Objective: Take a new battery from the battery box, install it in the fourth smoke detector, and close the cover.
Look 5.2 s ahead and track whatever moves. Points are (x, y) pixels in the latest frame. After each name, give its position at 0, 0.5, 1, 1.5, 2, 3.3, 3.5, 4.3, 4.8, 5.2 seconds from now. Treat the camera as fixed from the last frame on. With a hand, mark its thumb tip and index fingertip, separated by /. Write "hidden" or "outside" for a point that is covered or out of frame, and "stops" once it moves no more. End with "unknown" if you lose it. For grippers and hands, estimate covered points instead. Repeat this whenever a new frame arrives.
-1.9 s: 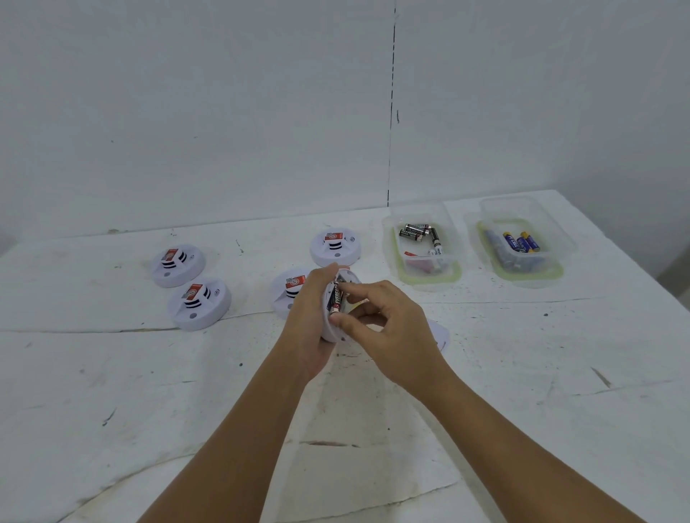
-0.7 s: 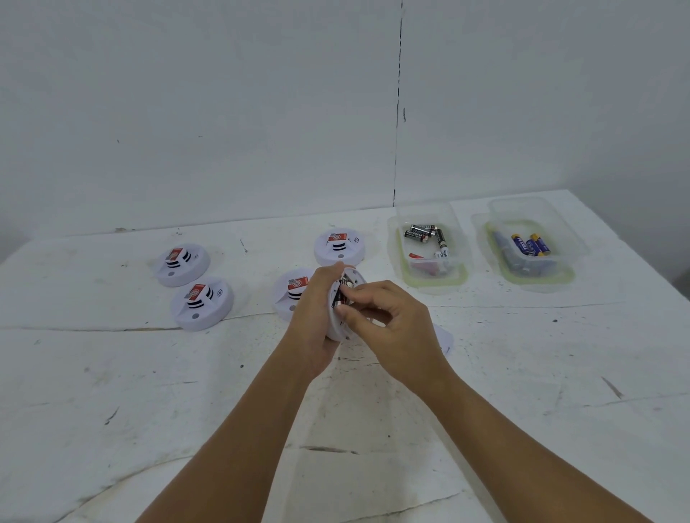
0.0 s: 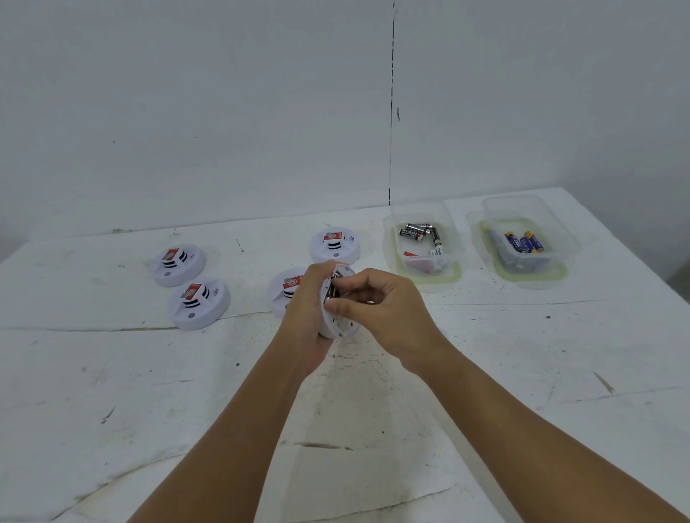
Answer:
white round smoke detector: (340, 302) (340, 305) (342, 319) (340, 309) (356, 314) stops
white plastic cover plate: (433, 337) (433, 337) (433, 337) (433, 337) (412, 331) (363, 309) (362, 310) (366, 313) (366, 312) (363, 308)
black and silver battery: (333, 290) (333, 293) (340, 301) (337, 302) (350, 305) hidden hidden hidden hidden hidden
left hand: (337, 266)/(356, 274) (334, 266)/(358, 272) (342, 281)/(361, 292) (338, 273)/(353, 283) (350, 274)/(367, 284) (348, 266)/(381, 280) (345, 268)/(377, 283) (353, 267)/(379, 284) (351, 265)/(382, 288) (347, 262)/(375, 283)
right hand: (331, 304)/(334, 287) (331, 307)/(339, 287) (328, 326)/(357, 302) (372, 312)/(391, 301) (397, 348)/(403, 302) (350, 326)/(354, 289) (350, 326)/(353, 294) (351, 327)/(367, 288) (346, 325)/(370, 289) (344, 319)/(367, 287)

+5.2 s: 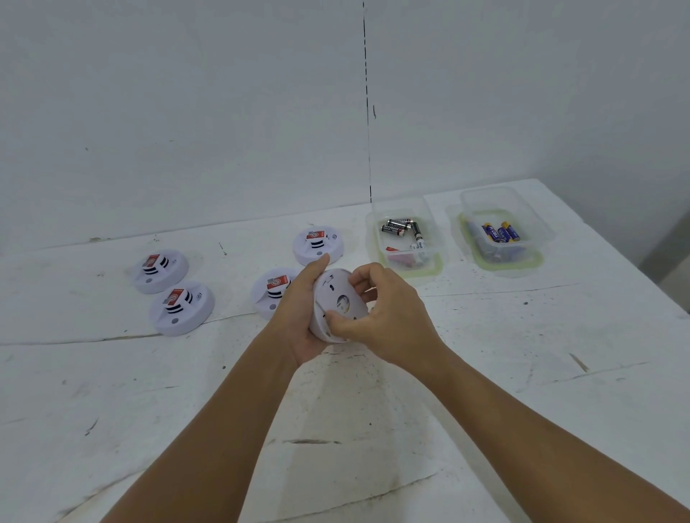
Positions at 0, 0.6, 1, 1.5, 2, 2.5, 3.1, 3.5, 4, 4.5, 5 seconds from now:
white round smoke detector: (337, 306) (361, 299) (368, 306) (365, 318) (370, 299) (364, 302) stops
left hand: (329, 259)/(357, 279) (341, 271)/(347, 267) (338, 292)/(343, 287) (350, 287)/(351, 300) (348, 290)/(348, 287) (334, 289)/(346, 290) (334, 294)/(346, 289) stops
right hand: (328, 315)/(349, 283) (367, 282)/(371, 271) (385, 290)/(380, 279) (378, 272)/(383, 267) (393, 281)/(382, 270) (382, 322)/(377, 274) (375, 334)/(373, 281) (369, 333)/(374, 275) stops

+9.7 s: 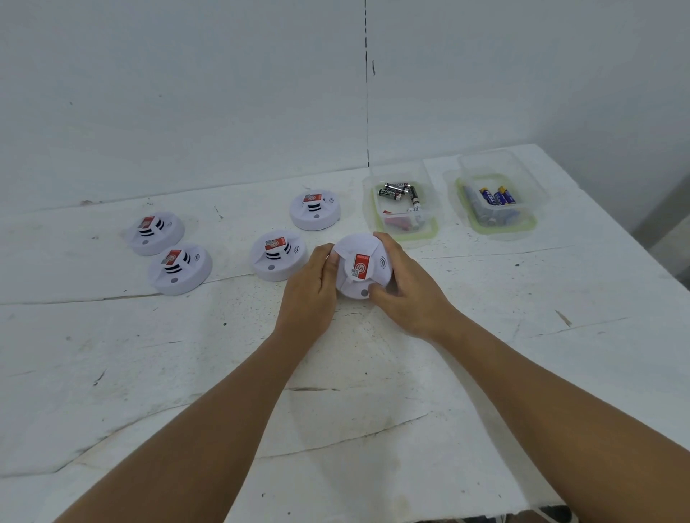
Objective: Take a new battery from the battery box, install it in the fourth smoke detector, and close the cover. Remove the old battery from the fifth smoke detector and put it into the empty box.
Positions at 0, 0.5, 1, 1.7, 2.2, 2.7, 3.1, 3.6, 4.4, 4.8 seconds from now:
white round smoke detector: (361, 266) (362, 267) (364, 264) (235, 195) (232, 219) stops
white round smoke detector: (315, 209) (315, 209) (315, 209) (315, 209) (315, 209) (315, 209) (314, 210) (311, 185) (368, 271) (349, 266)
white plastic cover plate: hidden hidden hidden hidden hidden hidden hidden (302, 185) (371, 268) (354, 261)
left hand: (331, 254)/(342, 252) (332, 254)/(342, 251) (332, 255)/(340, 247) (205, 186)/(209, 190) (211, 213)/(212, 221) (204, 192)/(200, 190) (245, 191)/(241, 195) (281, 180)/(284, 162) (357, 233)/(387, 241) (325, 217)/(357, 233)
right hand: (369, 290)/(364, 240) (370, 290)/(366, 239) (372, 283)/(378, 231) (236, 201)/(250, 182) (237, 219)/(252, 217) (260, 192)/(272, 176) (294, 224)/(312, 192) (313, 159)/(297, 183) (380, 230)/(354, 256) (363, 237)/(370, 230)

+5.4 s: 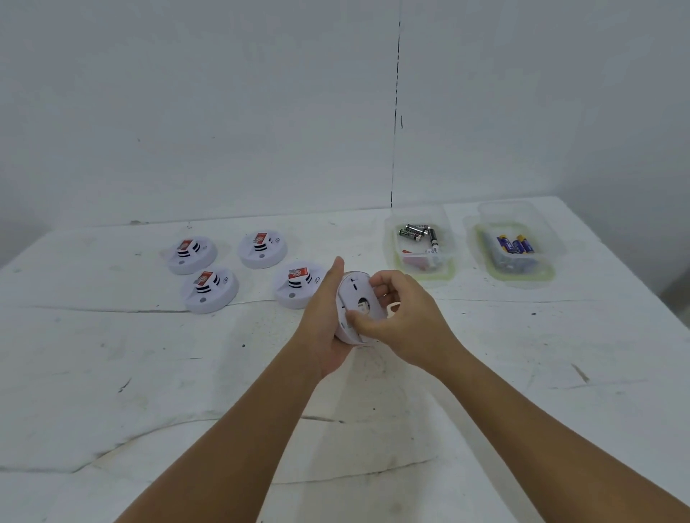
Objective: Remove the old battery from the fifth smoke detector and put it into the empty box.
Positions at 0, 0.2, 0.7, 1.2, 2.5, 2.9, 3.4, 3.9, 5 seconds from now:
white round smoke detector: (358, 308) (360, 308) (346, 299) (352, 296) (356, 289) (347, 287) (356, 286) (366, 295) (479, 232)
white plastic cover plate: (363, 306) (370, 305) (402, 322) hidden (402, 328) stops
black battery: hidden hidden (344, 284) (352, 287) (379, 275) (389, 288) (387, 290) (393, 289) (505, 240)
black battery: hidden hidden (342, 276) (349, 278) (354, 277) (349, 273) (356, 270) (360, 282) (470, 227)
left hand: (340, 261)/(375, 284) (347, 263)/(377, 283) (335, 258)/(353, 265) (345, 264)/(362, 268) (355, 264)/(367, 265) (348, 260)/(363, 263) (356, 256)/(370, 259) (359, 263)/(371, 270) (430, 208)/(438, 222)
right hand: (348, 316)/(368, 286) (353, 315)/(376, 284) (388, 337)/(406, 306) (359, 293)/(362, 289) (385, 261)/(395, 259) (365, 269)/(368, 269) (358, 279)/(357, 271) (362, 288)/(364, 283) (470, 237)/(470, 226)

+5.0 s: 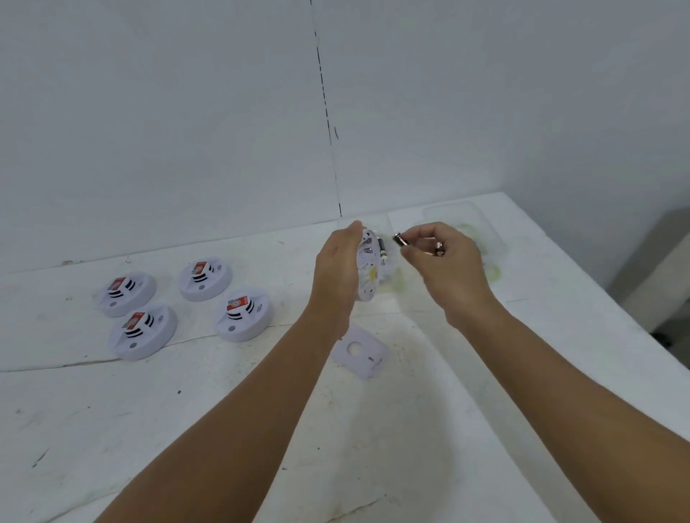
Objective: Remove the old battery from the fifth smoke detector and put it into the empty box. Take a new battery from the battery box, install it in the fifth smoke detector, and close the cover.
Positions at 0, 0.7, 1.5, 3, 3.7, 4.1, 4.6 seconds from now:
white round smoke detector: (367, 264) (389, 251) (374, 254) (304, 265) (296, 313) (294, 336) (292, 329)
black battery: (401, 240) (445, 241) (449, 249) stops
black and silver battery: hidden hidden hidden (353, 244) (320, 282) (293, 320) (296, 315)
left hand: (360, 224)/(372, 236) (382, 208)/(394, 223) (362, 214)/(378, 225) (289, 230)/(305, 241) (275, 277)/(299, 282) (271, 300)/(301, 303) (268, 295)/(298, 296)
right hand: (406, 249)/(403, 239) (452, 243)/(446, 240) (462, 241)/(451, 230) (367, 240)/(363, 240) (334, 280)/(325, 266) (308, 318)/(317, 297) (311, 310)/(317, 305)

